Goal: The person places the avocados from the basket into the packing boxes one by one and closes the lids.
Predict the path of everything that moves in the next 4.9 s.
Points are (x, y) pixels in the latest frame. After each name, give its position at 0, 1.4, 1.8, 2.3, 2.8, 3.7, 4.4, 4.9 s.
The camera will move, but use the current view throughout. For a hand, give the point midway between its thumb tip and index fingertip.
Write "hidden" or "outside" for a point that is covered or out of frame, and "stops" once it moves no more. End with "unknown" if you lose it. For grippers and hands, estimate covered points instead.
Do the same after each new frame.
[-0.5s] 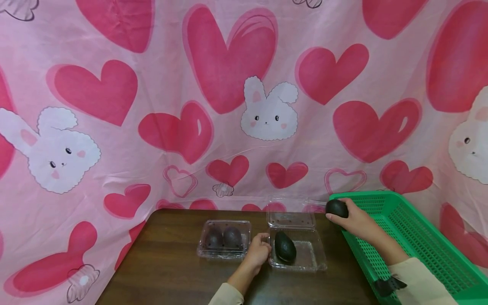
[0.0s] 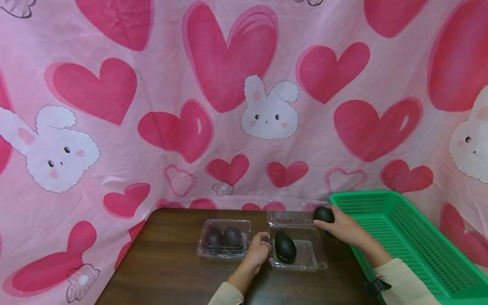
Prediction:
dark green avocado: (323, 215) (302, 235) (301, 240) (300, 242) (301, 246) stops
right hand: (323, 217) (302, 237) (302, 240) (300, 240) (304, 230) (313, 207) (311, 206) (310, 205)

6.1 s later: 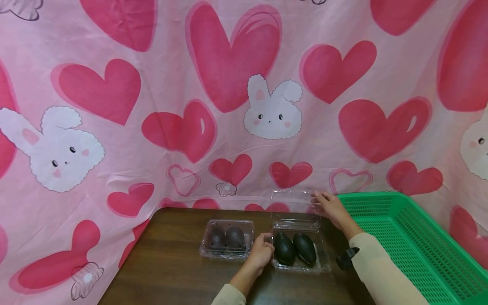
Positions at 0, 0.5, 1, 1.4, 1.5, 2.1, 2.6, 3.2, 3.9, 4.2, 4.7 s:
left hand: (274, 245) (274, 246) (274, 244) (269, 235) (269, 234) (275, 250) (275, 255) (277, 256) (275, 253) (272, 249) (270, 245)
right hand: (315, 196) (318, 198) (321, 215) (322, 229) (322, 232) (328, 250) (329, 255) (329, 256) (327, 255) (325, 252) (324, 250)

